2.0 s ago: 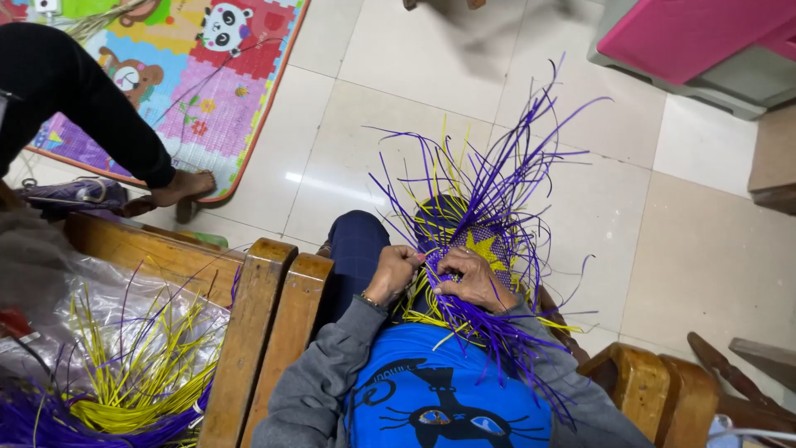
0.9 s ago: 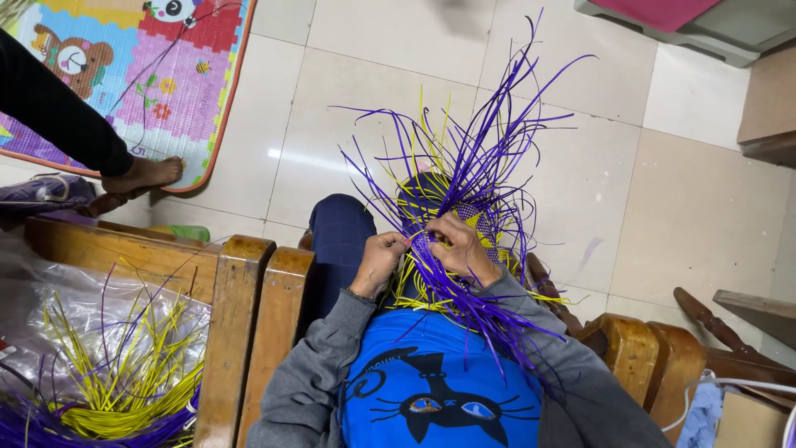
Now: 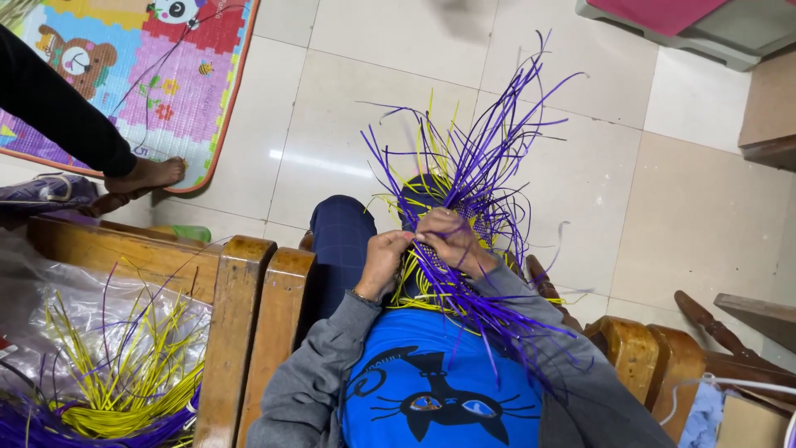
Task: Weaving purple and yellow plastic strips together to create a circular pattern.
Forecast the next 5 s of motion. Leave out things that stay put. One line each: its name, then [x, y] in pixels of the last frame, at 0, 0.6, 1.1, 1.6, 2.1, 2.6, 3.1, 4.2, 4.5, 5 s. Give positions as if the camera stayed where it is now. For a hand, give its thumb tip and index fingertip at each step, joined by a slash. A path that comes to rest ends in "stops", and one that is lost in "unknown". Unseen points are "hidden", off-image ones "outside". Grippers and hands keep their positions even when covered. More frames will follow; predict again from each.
left hand: [409, 237]/[415, 235] [413, 235]/[418, 233] [416, 236]/[424, 240] [411, 233]/[412, 236] [414, 232]/[422, 230] [421, 226]/[420, 224] [422, 236]/[419, 233] [431, 225]/[436, 233] [415, 226]/[420, 234] [420, 228]/[423, 234]
right hand: [418, 234]/[414, 235] [423, 229]/[420, 229] [426, 220]/[419, 227] [416, 231]/[415, 233] [422, 234]/[415, 233] [422, 225]/[413, 223] [420, 218]/[418, 221] [424, 238]/[432, 234] [417, 275]/[427, 263] [416, 274]/[426, 257]

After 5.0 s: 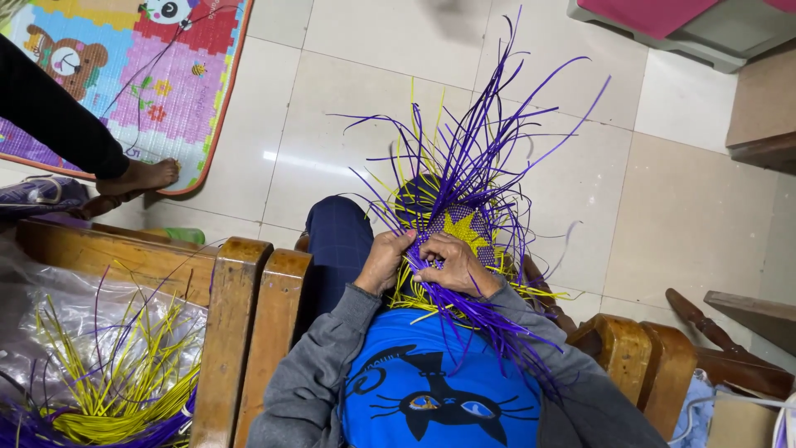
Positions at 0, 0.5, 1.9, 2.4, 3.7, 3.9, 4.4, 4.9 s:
right hand: [412, 277]/[422, 260] [413, 266]/[421, 240] [414, 264]/[423, 255] [407, 279]/[413, 268] [368, 300]/[370, 302] [402, 250]/[397, 245] [433, 237]/[430, 219] [419, 216]/[418, 216]

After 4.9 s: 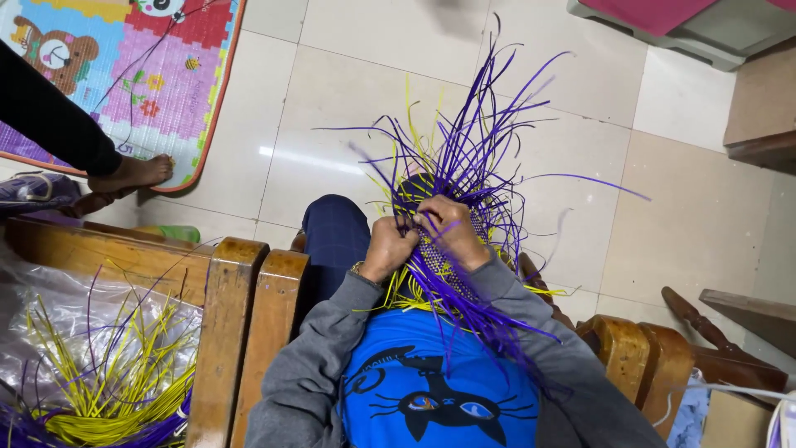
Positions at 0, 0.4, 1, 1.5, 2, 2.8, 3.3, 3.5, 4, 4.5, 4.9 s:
right hand: [416, 213]/[415, 214] [420, 240]/[414, 237] [428, 226]/[429, 225] [432, 243]/[417, 244] [426, 264]/[419, 262] [415, 232]/[413, 232] [421, 219]/[414, 219] [428, 224]/[421, 220] [426, 219]/[424, 229] [429, 239]/[425, 229] [414, 231]/[405, 230]

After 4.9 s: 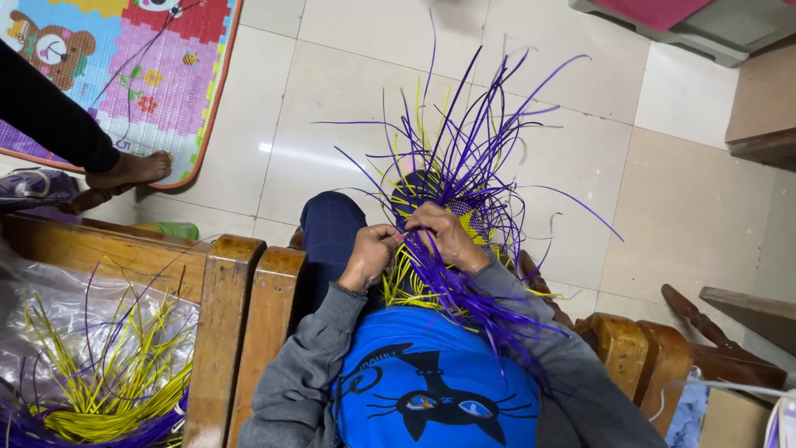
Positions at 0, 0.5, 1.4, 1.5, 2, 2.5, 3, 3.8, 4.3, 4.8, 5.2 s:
left hand: [402, 237]/[404, 240] [401, 233]/[409, 233] [408, 233]/[413, 239] [412, 233]/[415, 239] [407, 233]/[412, 241] [414, 229]/[416, 234] [416, 231]/[414, 238] [404, 235]/[407, 238] [392, 250]/[399, 241] [409, 241]/[400, 246] [405, 236]/[403, 243]
right hand: [414, 228]/[404, 227] [408, 235]/[409, 237] [421, 230]/[415, 231] [420, 227]/[413, 223] [419, 233]/[414, 237] [419, 224]/[421, 224] [428, 235]/[422, 236] [432, 262]/[417, 276] [430, 261]/[412, 272] stops

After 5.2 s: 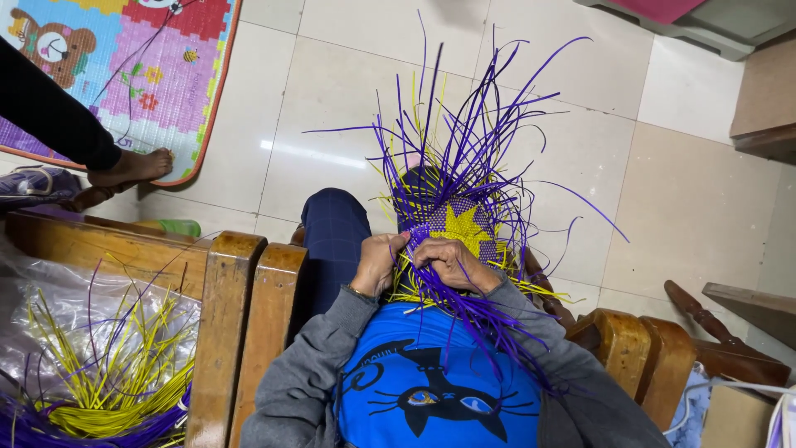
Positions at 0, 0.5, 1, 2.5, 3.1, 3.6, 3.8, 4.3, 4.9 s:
left hand: [406, 232]/[404, 239] [406, 237]/[408, 231] [404, 233]/[412, 231] [428, 223]/[426, 224] [427, 224]/[428, 218] [415, 225]/[407, 228] [402, 231]/[400, 235] stops
right hand: [431, 256]/[412, 267] [410, 233]/[399, 224] [403, 220]/[396, 215] [432, 250]/[424, 244] [430, 225]/[428, 221] [386, 267]/[379, 261] [429, 232]/[426, 221] [410, 217]/[415, 222] [408, 238]/[404, 239]

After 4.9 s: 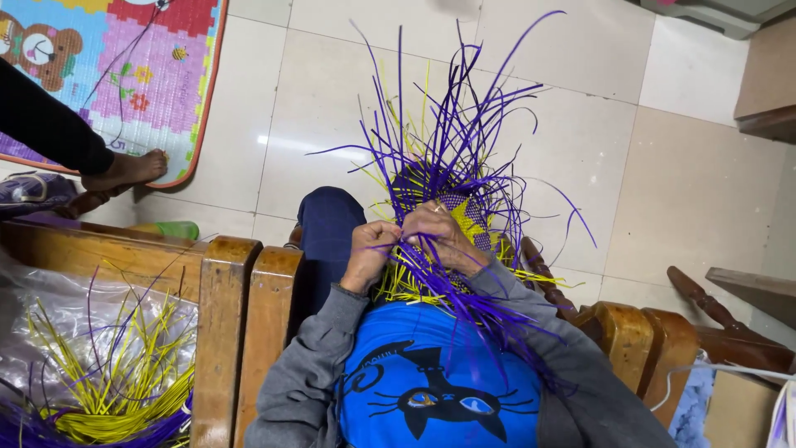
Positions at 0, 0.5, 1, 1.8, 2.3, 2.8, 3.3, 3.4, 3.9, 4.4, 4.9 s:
left hand: [396, 229]/[400, 230] [399, 235]/[404, 233] [399, 239]/[400, 238] [397, 235]/[402, 240] [407, 235]/[411, 238] [408, 232]/[410, 228] [401, 229]/[409, 227] [404, 228]/[412, 228] [406, 227]/[413, 227] [415, 228]/[417, 235] [411, 226]/[416, 221]
right hand: [405, 239]/[400, 240] [401, 242]/[405, 239] [402, 239]/[410, 240] [402, 235]/[407, 237] [411, 219]/[411, 220] [407, 227]/[405, 215] [411, 245]/[407, 237] [409, 245]/[408, 235] [412, 225]/[413, 225] [422, 215]/[420, 218] [419, 221]/[416, 216]

